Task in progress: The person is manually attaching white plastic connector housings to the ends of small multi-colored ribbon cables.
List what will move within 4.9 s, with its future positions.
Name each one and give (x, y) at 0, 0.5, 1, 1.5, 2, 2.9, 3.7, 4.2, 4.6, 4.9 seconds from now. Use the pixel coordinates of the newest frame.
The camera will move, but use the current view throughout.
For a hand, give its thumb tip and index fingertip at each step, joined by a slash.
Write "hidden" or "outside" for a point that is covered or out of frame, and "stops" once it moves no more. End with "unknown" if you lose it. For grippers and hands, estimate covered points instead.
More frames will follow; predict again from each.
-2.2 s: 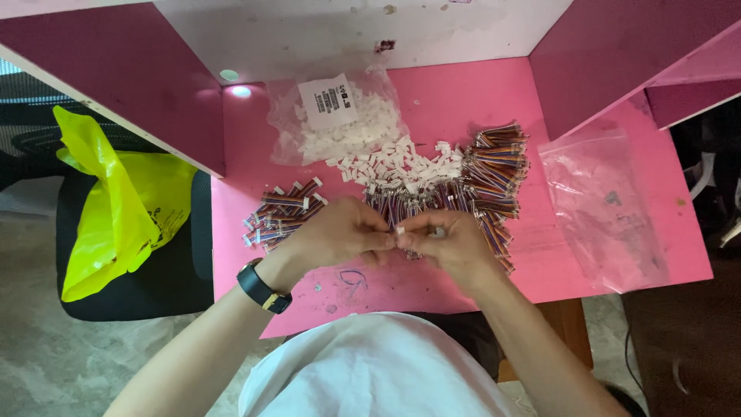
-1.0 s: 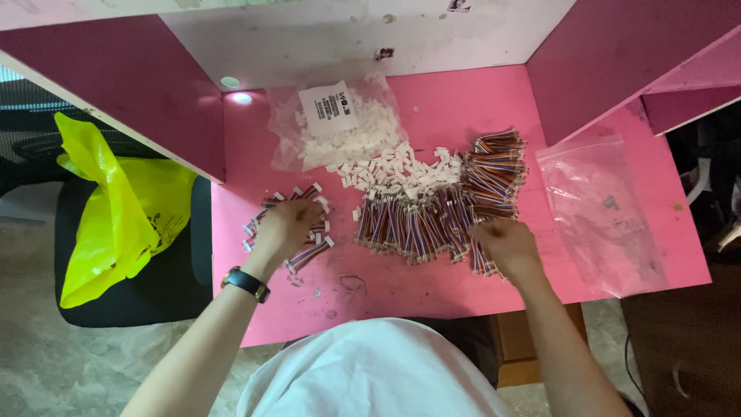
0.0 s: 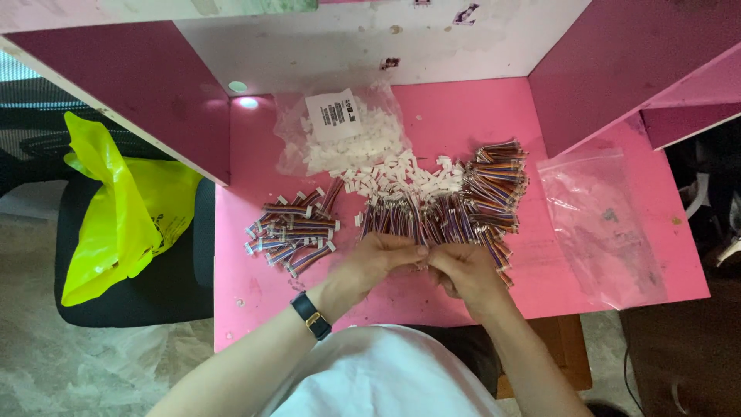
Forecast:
multi-colored ribbon cable: (425, 253) (420, 232) (406, 230) (400, 259) (395, 267) (365, 229) (370, 269) (365, 263) (370, 265) (375, 271)
handful of white connector housings: hidden hidden hidden hidden hidden (434, 251) (421, 272) (425, 267) (429, 272) (425, 278)
left hand: (431, 252)/(427, 250) (426, 230)/(432, 236) (398, 192)/(410, 197) (419, 238)/(418, 251) (418, 237)/(416, 254) (367, 217)/(382, 220) (380, 275)/(386, 280) (374, 266)/(382, 269) (378, 268)/(385, 270) (390, 273)/(397, 274)
right hand: (427, 256)/(427, 266) (422, 252)/(421, 266) (415, 257)/(415, 270) (418, 216)/(415, 220) (414, 221)/(408, 224) (439, 219)/(417, 212) (408, 247)/(405, 245) (419, 252)/(403, 237) (416, 249)/(402, 237) (410, 262)/(393, 248)

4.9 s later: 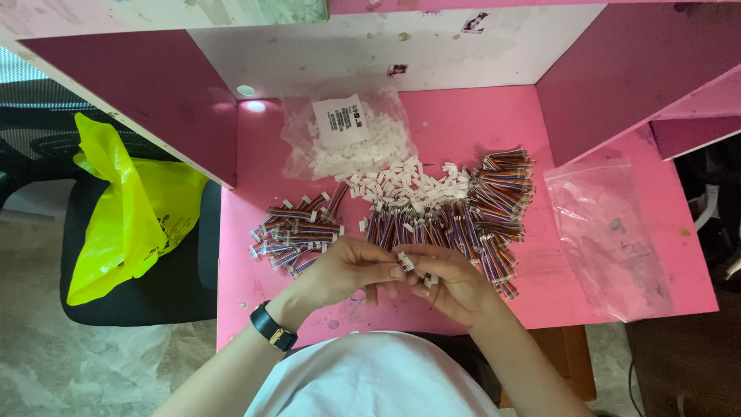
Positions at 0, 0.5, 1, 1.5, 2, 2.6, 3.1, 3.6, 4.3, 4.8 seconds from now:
multi-colored ribbon cable: (380, 271) (388, 277) (373, 271) (372, 270) (375, 267) (377, 265) (382, 260) (382, 265) (380, 250) (380, 250)
handful of white connector housings: (430, 279) (434, 278) (441, 279) (441, 279) (443, 262) (442, 261) (440, 260) (437, 264) (438, 254) (434, 255)
white connector housing: (405, 261) (416, 275) (408, 265) (406, 261) (405, 262) (404, 263) (402, 259) (402, 265) (401, 251) (400, 249)
left hand: (395, 273)/(402, 275) (401, 281)/(407, 285) (393, 272)/(395, 279) (392, 269)/(394, 274) (393, 267)/(395, 273) (392, 271)/(394, 274) (388, 267)/(389, 274) (390, 274)/(388, 282) (388, 258)/(392, 271) (388, 256)/(391, 271)

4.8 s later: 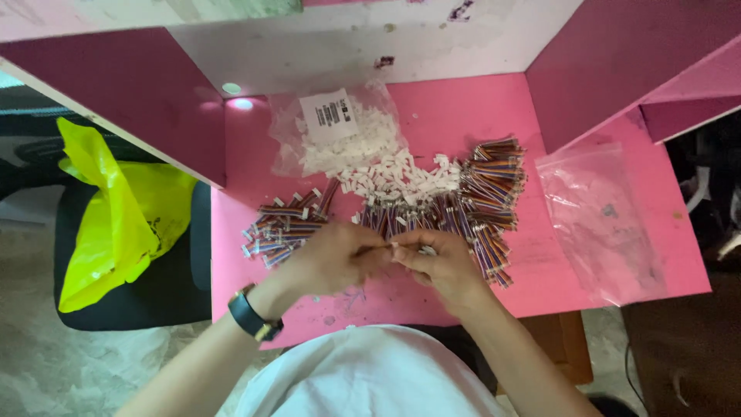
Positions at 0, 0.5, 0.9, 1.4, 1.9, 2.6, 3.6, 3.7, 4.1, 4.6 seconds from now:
multi-colored ribbon cable: (373, 247) (370, 247) (320, 240) (313, 262) hidden hidden hidden hidden hidden hidden
multi-colored ribbon cable: (328, 195) (328, 195) (328, 195) (326, 197) (380, 212) (386, 247) (363, 252) (367, 261) (370, 271) (372, 265)
handful of white connector housings: (427, 250) (422, 255) (428, 258) (434, 261) hidden hidden (420, 248) (420, 247) (425, 260) (420, 275)
white connector housing: (394, 246) (390, 249) (340, 237) (333, 249) hidden hidden hidden hidden hidden hidden
white connector housing: hidden hidden hidden hidden hidden hidden hidden (405, 233) (400, 247) (402, 252)
left hand: (380, 253)/(384, 268) (372, 255)/(377, 268) (333, 243)/(322, 261) (330, 207)/(318, 205) (386, 238)/(386, 225) (394, 236)/(404, 238) (374, 232)/(384, 238) (380, 243)/(390, 249) (384, 264)/(392, 266) (389, 262)/(401, 259)
right hand: (395, 256)/(392, 246) (391, 260)/(386, 246) (429, 234)/(416, 232) (419, 233)/(410, 235) (390, 240)/(383, 249) (417, 225)/(403, 233) (414, 244)/(400, 220) (410, 243)/(399, 216) (412, 245)/(399, 229) (403, 263)/(389, 256)

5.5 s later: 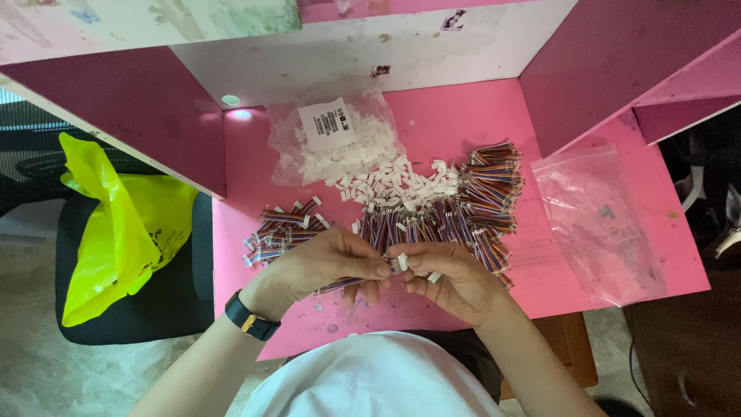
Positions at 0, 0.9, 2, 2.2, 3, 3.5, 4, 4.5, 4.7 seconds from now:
multi-colored ribbon cable: (353, 279) (361, 274) (371, 259) (373, 257) (369, 256) (312, 234) (312, 237) stops
multi-colored ribbon cable: hidden hidden hidden hidden hidden (497, 264) (494, 259) (432, 237) (420, 229)
handful of white connector housings: (432, 276) (438, 283) (427, 263) (425, 264) (418, 261) hidden hidden hidden (446, 284)
left hand: (386, 272)/(389, 279) (383, 274)/(387, 276) (378, 267)/(380, 281) (375, 264)/(380, 275) (373, 265)/(372, 281) (325, 244)/(317, 236) (363, 249)/(370, 231) (434, 250)/(443, 258) (417, 244)/(420, 243)
right hand: (415, 264)/(397, 251) (409, 270)/(395, 254) (396, 270)/(393, 256) (393, 271)/(390, 255) (385, 270)/(382, 254) (501, 267)/(501, 267) (495, 272)/(502, 274) (443, 258)/(431, 265) (435, 258)/(426, 272)

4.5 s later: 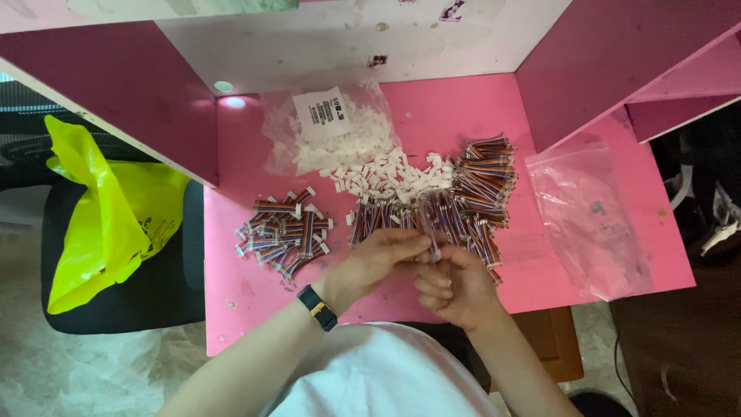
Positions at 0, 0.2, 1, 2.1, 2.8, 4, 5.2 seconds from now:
multi-colored ribbon cable: (428, 229) (416, 222) (401, 264) (375, 256) (361, 274) (384, 248) (318, 225)
handful of white connector housings: hidden (442, 277) hidden (428, 258) (433, 276) (439, 249) hidden
left hand: (430, 242)/(439, 251) (413, 236)/(416, 236) (426, 248)/(422, 270) (389, 247)/(401, 248) (388, 265)/(396, 266) (389, 253)/(396, 269) (327, 221)/(322, 199)
right hand: (439, 251)/(427, 258) (431, 251)/(422, 265) (418, 222)/(407, 223) (419, 244)/(407, 224) (420, 259)/(407, 246) (410, 254)/(407, 243) (477, 288)/(495, 281)

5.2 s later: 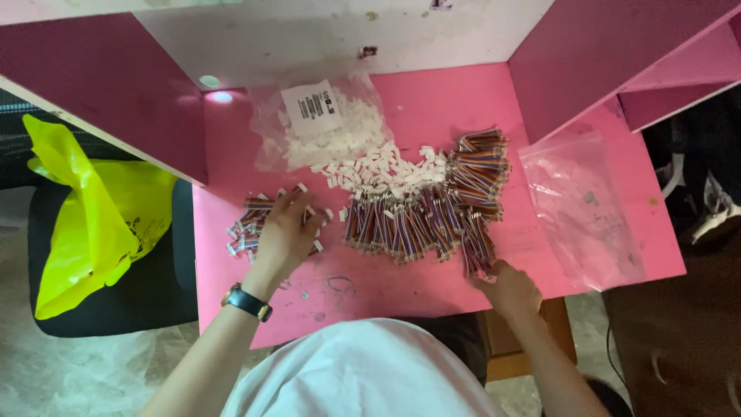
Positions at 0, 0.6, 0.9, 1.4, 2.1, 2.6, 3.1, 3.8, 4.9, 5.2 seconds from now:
multi-colored ribbon cable: (480, 262) (459, 257) (407, 219) (398, 218) (393, 264) (388, 270) (386, 259) (369, 263) (354, 272) (350, 271)
white connector housing: hidden hidden hidden hidden hidden hidden hidden (402, 228) (402, 255) (399, 253)
left hand: (321, 218)/(315, 196) (402, 259)/(401, 266) (421, 240)/(428, 255) (410, 239)/(414, 248) (405, 242)/(411, 245) (401, 244)/(415, 250) (402, 237)/(412, 241) (383, 250)/(395, 253) (386, 266)/(391, 272) (382, 264)/(387, 268)
right hand: (473, 282)/(491, 275) (478, 246)/(474, 261) (421, 245)/(418, 251) (409, 252)/(410, 257) (416, 216)/(407, 230) (411, 221)/(406, 220) (418, 215)/(413, 218) (418, 236)/(404, 223) (417, 257)/(401, 242) (415, 257)/(402, 241)

